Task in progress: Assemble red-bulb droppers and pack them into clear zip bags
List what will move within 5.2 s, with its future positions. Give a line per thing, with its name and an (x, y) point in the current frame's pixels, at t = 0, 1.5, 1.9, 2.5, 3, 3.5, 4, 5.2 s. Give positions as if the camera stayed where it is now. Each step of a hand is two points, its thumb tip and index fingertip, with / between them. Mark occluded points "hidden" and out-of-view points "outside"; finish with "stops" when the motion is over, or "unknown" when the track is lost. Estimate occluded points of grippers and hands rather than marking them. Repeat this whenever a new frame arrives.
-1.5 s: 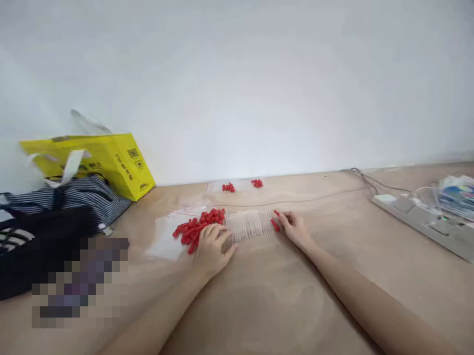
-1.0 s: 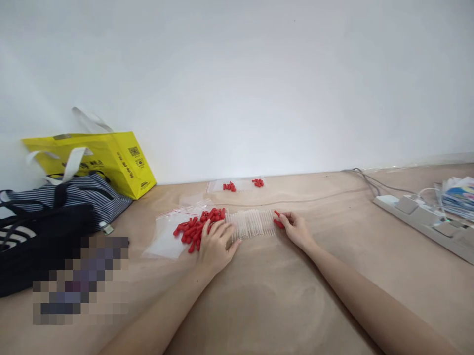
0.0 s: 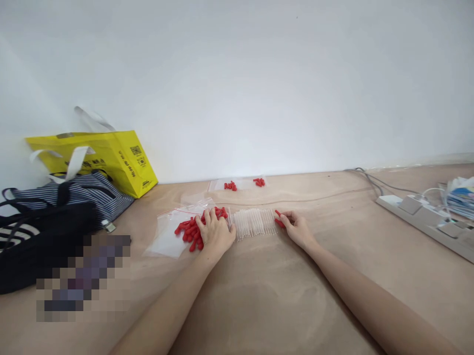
red rubber bulb: (278, 213) (256, 243) (259, 241) (259, 243) (260, 246) stops
clear glass dropper tube: (230, 221) (238, 243) (244, 240) (247, 242) (247, 246) stops
left hand: (232, 224)/(225, 225) (228, 245)/(236, 244) (238, 246)/(245, 242) (236, 245)/(247, 243) (234, 247)/(245, 247) (236, 249)/(245, 250) (242, 246)/(244, 249) (242, 247)/(242, 253)
right hand: (281, 216)/(279, 218) (255, 248)/(256, 245) (258, 245)/(256, 241) (255, 246)/(254, 247) (255, 250)/(253, 250) (252, 252)/(249, 254) (256, 248)/(253, 245) (256, 251)/(254, 250)

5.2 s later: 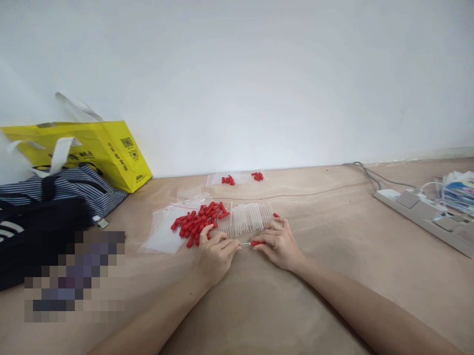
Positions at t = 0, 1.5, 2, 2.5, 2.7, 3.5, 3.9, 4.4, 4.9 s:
red rubber bulb: (256, 244) hidden (274, 207) stops
clear glass dropper tube: (244, 244) hidden hidden hidden hidden (284, 221) stops
red rubber bulb: (276, 216) (276, 216) (278, 210) (280, 205) (281, 203) (253, 242) (254, 241) (256, 245) (254, 248)
clear glass dropper tube: hidden hidden hidden hidden (226, 216) (241, 243) (242, 243) (244, 247) (243, 249)
left hand: (240, 243)/(240, 249) (228, 225)/(226, 221) (232, 206)/(228, 209) (230, 201)/(229, 206) (222, 222)/(223, 225) (235, 245)/(241, 244) (236, 246)/(242, 245) (238, 247)/(243, 249) (238, 249)/(244, 253)
right hand: (254, 246)/(252, 246) (279, 205)/(281, 207) (276, 215)/(281, 218) (277, 207)/(280, 216) (282, 202)/(284, 213) (254, 245)/(250, 244) (252, 244)/(249, 247) (251, 246)/(250, 248) (249, 250)/(248, 250)

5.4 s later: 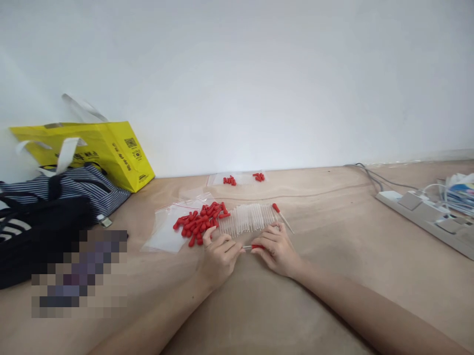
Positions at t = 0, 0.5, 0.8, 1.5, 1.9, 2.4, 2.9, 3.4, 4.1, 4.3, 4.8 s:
red rubber bulb: (257, 247) (256, 246) (256, 248) (265, 215) (286, 200) (281, 205) stops
clear glass dropper tube: (246, 248) (246, 247) (245, 250) (253, 233) (289, 217) (289, 219) hidden hidden (288, 219) stops
left hand: (243, 246)/(241, 253) (244, 246)/(241, 253) (243, 247)/(241, 255) (244, 245)/(247, 243) (242, 245)/(244, 248) (240, 244)/(243, 248) (223, 227)/(221, 228) (224, 213)/(222, 215) (235, 242)/(241, 240) (236, 241)/(241, 241) (240, 244)/(244, 243)
right hand: (253, 248)/(253, 248) (253, 249)/(252, 249) (251, 251)/(251, 251) (257, 220)/(256, 210) (282, 204)/(282, 200) (281, 203)/(284, 205) (274, 214)/(276, 220) (273, 212)/(277, 222) (275, 242)/(259, 238) (271, 243)/(258, 240) (263, 246)/(254, 244)

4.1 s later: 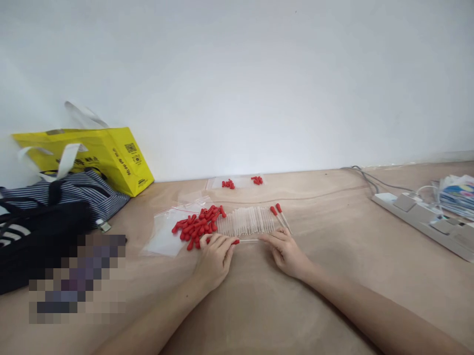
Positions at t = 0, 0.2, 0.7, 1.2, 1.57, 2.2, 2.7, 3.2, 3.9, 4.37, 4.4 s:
red rubber bulb: (235, 243) (234, 243) (236, 245) (235, 249) (237, 253) (239, 249) (239, 246) (238, 247) (238, 246) (286, 208) (285, 207)
clear glass dropper tube: (251, 241) (250, 241) (250, 244) (248, 249) (249, 253) (248, 250) (248, 245) (248, 247) (248, 245) (294, 214) (293, 215)
left hand: (233, 245)/(240, 243) (234, 245)/(239, 244) (238, 247)/(243, 246) (238, 247)/(240, 251) (238, 251)/(243, 255) (239, 250)/(244, 255) (241, 248)/(245, 244) (240, 248)/(245, 249) (241, 247)/(245, 246) (218, 231)/(216, 226) (218, 230)/(216, 225)
right hand: (273, 245)/(258, 242) (269, 246)/(256, 243) (261, 249)/(252, 247) (264, 251)/(254, 253) (267, 254)/(254, 253) (262, 252)/(250, 251) (258, 244)/(253, 246) (257, 246)/(253, 249) (255, 247)/(252, 247) (296, 214)/(292, 216) (295, 215)/(291, 217)

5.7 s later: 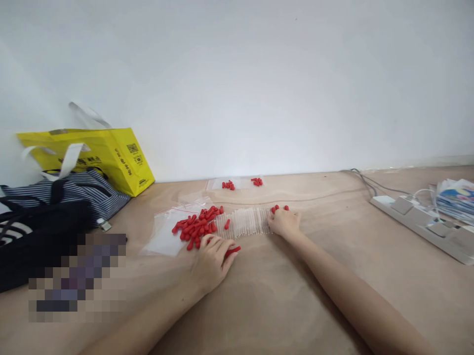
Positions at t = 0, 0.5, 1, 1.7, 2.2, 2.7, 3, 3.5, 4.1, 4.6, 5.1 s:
red rubber bulb: (234, 250) (229, 248) (230, 248) (228, 246) (233, 249) (235, 254) (236, 255) (236, 249) (235, 249) (287, 209) (286, 209)
clear glass dropper tube: hidden (262, 234) (246, 246) (243, 246) (244, 250) (245, 255) (245, 256) (248, 249) (246, 248) hidden hidden
left hand: (235, 251)/(236, 249) (232, 249)/(236, 249) (233, 249)/(237, 248) (233, 248)/(236, 249) (235, 250)/(239, 254) (238, 254)/(239, 260) (240, 255)/(241, 261) (240, 252)/(243, 247) (239, 250)/(241, 250) (226, 241)/(228, 232) (230, 231)/(224, 228)
right hand: (272, 218)/(274, 221) (264, 234)/(262, 237) (258, 249)/(247, 248) (257, 250)/(246, 249) (256, 253)/(250, 253) (254, 253)/(250, 255) (252, 253)/(250, 258) (253, 248)/(251, 249) (252, 252)/(248, 253) (288, 216)/(285, 214) (277, 217)/(278, 220)

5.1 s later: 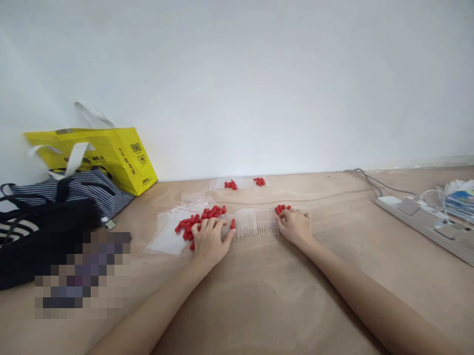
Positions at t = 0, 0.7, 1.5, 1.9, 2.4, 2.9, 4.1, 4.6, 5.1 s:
red rubber bulb: (233, 225) (232, 222) (236, 245) (237, 247) (240, 253) (241, 253) (290, 208) stops
clear glass dropper tube: hidden hidden (249, 244) (248, 247) (250, 253) (249, 255) hidden hidden hidden
left hand: (232, 231)/(227, 227) (233, 223)/(230, 226) (236, 247)/(242, 244) (239, 248)/(241, 249) (243, 252)/(245, 257) (244, 252)/(246, 257) (222, 238)/(221, 230) (215, 230)/(214, 226) (216, 228)/(215, 229)
right hand: (280, 217)/(281, 220) (275, 215)/(278, 221) (256, 247)/(248, 245) (256, 251)/(248, 249) (261, 252)/(251, 254) (253, 251)/(247, 255) (285, 218)/(284, 219) (282, 219)/(282, 222) (278, 220)/(278, 224)

